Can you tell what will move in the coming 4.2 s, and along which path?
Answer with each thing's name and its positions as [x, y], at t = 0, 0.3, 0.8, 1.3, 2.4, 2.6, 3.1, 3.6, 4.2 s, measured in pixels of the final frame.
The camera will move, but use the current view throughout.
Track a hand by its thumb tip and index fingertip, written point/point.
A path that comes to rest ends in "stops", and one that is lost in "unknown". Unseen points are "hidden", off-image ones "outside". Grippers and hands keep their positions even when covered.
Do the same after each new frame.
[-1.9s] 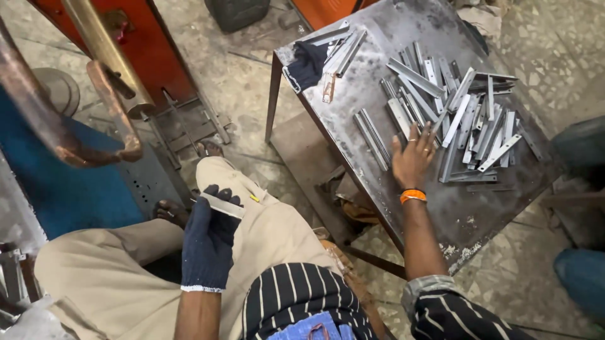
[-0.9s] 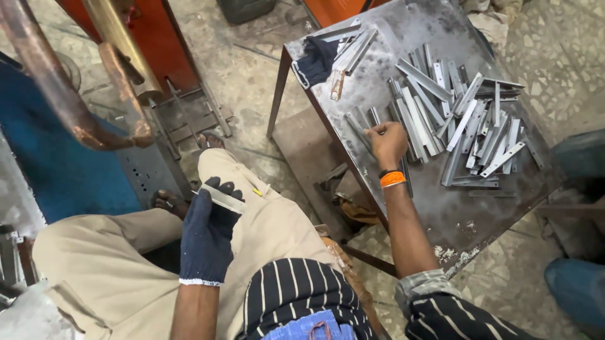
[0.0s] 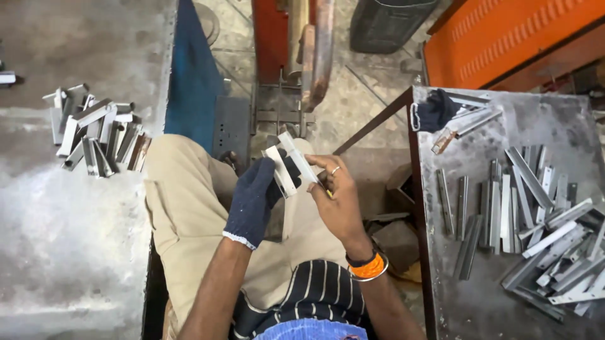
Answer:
short silver metal channel: [280, 171] [263, 172] [258, 164] [268, 157] [298, 151] [300, 151] [305, 143] [310, 116] [307, 110]
long steel channel with holes: [300, 161] [273, 169] [266, 171] [272, 166] [302, 165] [303, 165] [308, 159] [313, 132] [309, 128]
left hand: [266, 162]/[281, 156] [258, 158]/[277, 154] [261, 157]/[276, 157] [275, 160]/[290, 151] [299, 168]/[308, 160] [299, 169]/[309, 161] [305, 160]/[324, 159] [304, 123]/[325, 119] [307, 120]/[312, 116]
right hand: [311, 186]/[308, 158] [299, 199]/[283, 166] [283, 190]/[281, 165] [293, 188]/[301, 164] [311, 188]/[316, 174] [313, 188]/[317, 173] [316, 189]/[321, 167] [321, 158]/[324, 138] [317, 169]/[326, 128]

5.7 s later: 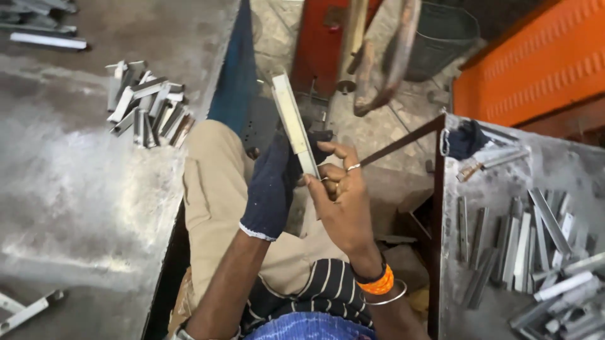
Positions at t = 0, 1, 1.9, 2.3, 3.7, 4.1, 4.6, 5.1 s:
short silver metal channel: [289, 117] [39, 275] [58, 270] stops
long steel channel with holes: [297, 135] [30, 276] [46, 274] stops
rusty short metal channel: [182, 131] [182, 131] [232, 117] [326, 169] [289, 181] [290, 182] [224, 149] [182, 61]
rusty short metal channel: [470, 172] [470, 172] [470, 172] [470, 172] [474, 161] [440, 172] [229, 155] [194, 71]
left hand: [278, 139]/[309, 137] [87, 231]/[80, 228] [213, 126]/[212, 133] [309, 168]/[305, 169] [273, 162]/[287, 174] [290, 165]/[297, 166] [234, 145]/[239, 147] [192, 60]/[188, 57]
right hand: [309, 178]/[323, 144] [246, 218]/[240, 197] [289, 186]/[289, 167] [351, 169]/[339, 167] [444, 157]/[450, 161] [444, 179]/[441, 178] [267, 173]/[268, 167] [307, 188]/[306, 185]

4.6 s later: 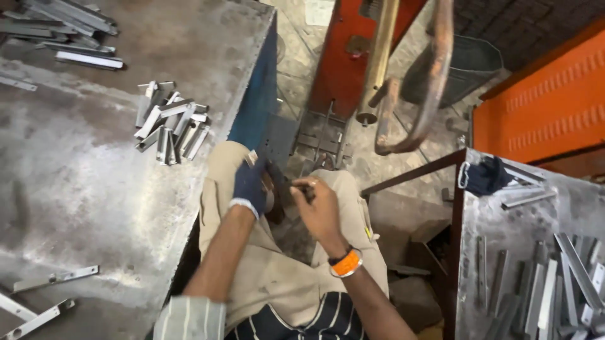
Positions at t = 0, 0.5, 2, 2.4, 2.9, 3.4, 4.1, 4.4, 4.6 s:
rusty short metal channel: [251, 160] [218, 69] [208, 76] stops
rusty short metal channel: [257, 166] [229, 80] [220, 76] stops
short silver metal channel: hidden hidden [346, 182] [342, 194] [335, 196] [330, 195] [317, 175] [321, 170] [329, 171]
long steel channel with holes: hidden hidden hidden [498, 240] [506, 241] [404, 205] [323, 187] [325, 184] [332, 184]
long steel channel with holes: [482, 271] [482, 271] [482, 271] [493, 264] [505, 256] [491, 253] stops
left hand: [262, 157]/[266, 159] [228, 69]/[224, 66] [345, 185]/[348, 183] [342, 186]/[350, 187] [337, 190]/[343, 174] [331, 192]/[335, 177] [317, 184]/[323, 177] [318, 185]/[323, 173] [325, 191]/[331, 181]
right hand: [294, 189]/[295, 183] [331, 206]/[329, 203] [367, 195]/[359, 204] [492, 244]/[507, 245] [503, 247]/[512, 256] [402, 207]/[411, 201] [325, 199]/[325, 180] [330, 214]/[333, 191] [338, 215]/[343, 194]

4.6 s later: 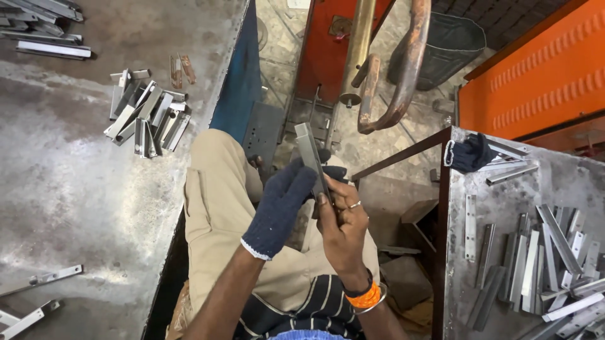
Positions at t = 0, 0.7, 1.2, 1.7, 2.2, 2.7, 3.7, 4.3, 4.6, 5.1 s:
short silver metal channel: [309, 155] [343, 161] [369, 166] [394, 174] [390, 173] [403, 173] [540, 115] [560, 98] hidden hidden
long steel channel with holes: [314, 168] [329, 171] [340, 171] [346, 172] [348, 171] [357, 172] [395, 149] [397, 138] [407, 114] [410, 112]
left hand: [307, 176]/[313, 165] [323, 182]/[325, 182] [333, 182]/[336, 162] [337, 181]/[328, 133] [338, 180]/[328, 130] [344, 181]/[334, 129] [377, 150]/[350, 97] [375, 129]/[367, 115] [378, 133]/[376, 107] [376, 133]/[368, 103]
right hand: [322, 199]/[325, 177] [334, 202]/[340, 180] [341, 203]/[348, 183] [343, 203]/[348, 181] [344, 200]/[350, 183] [350, 201]/[357, 185] [378, 177]/[385, 162] [368, 183]/[388, 144] [374, 150]/[390, 114] [377, 142]/[391, 106]

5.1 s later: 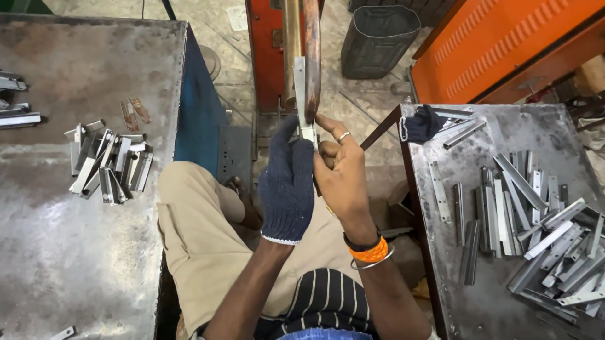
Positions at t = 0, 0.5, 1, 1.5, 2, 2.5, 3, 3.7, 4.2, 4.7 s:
short silver metal channel: [302, 104] [302, 104] [301, 101] [295, 112] [304, 130] [139, 211] [22, 318] stops
long steel channel with holes: [306, 126] [306, 125] [305, 123] [301, 136] [309, 146] [156, 220] [14, 326] stops
short silver metal channel: hidden hidden hidden hidden hidden hidden hidden [103, 193] [260, 199] [273, 180]
left hand: [303, 145]/[292, 119] [304, 147]/[295, 122] [300, 148]/[291, 121] [300, 159]/[290, 134] [305, 185]/[296, 158] [152, 214]/[158, 210] [97, 259]/[80, 259] [128, 198]/[132, 206] [237, 189]/[242, 194] [266, 179]/[278, 174]
right hand: [311, 151]/[315, 116] [313, 153]/[315, 119] [309, 153]/[311, 122] [301, 161]/[307, 131] [315, 189]/[319, 162] [223, 249]/[222, 223] [219, 272]/[210, 244] [238, 245]/[235, 225] [279, 201]/[279, 195] [394, 163]/[398, 163]

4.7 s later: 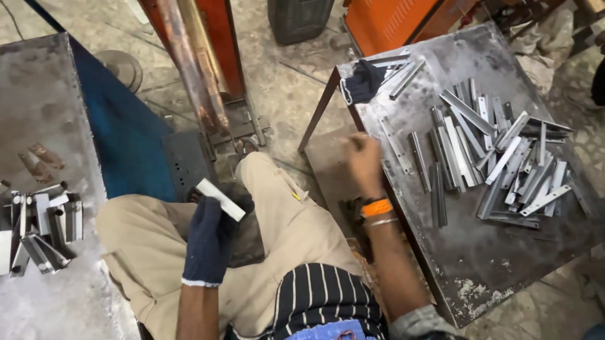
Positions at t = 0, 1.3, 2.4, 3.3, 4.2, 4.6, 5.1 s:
long steel channel with holes: [396, 145] [292, 170] [223, 206] [240, 189] [238, 178] [214, 130] [226, 131]
short silver metal channel: [220, 199] [227, 207] [213, 195] [232, 176] [230, 160] [203, 108] [214, 104]
left hand: [212, 201]/[224, 191] [218, 209]/[234, 195] [220, 215]/[232, 202] [237, 201]/[252, 185] [221, 165]/[230, 152] [229, 164]/[197, 132] [245, 166]/[207, 131]
right hand: [343, 140]/[348, 138] [297, 175]/[292, 168] [245, 227]/[238, 202] [259, 218]/[257, 192] [254, 196]/[249, 165] [233, 155]/[228, 112] [238, 155]/[237, 119]

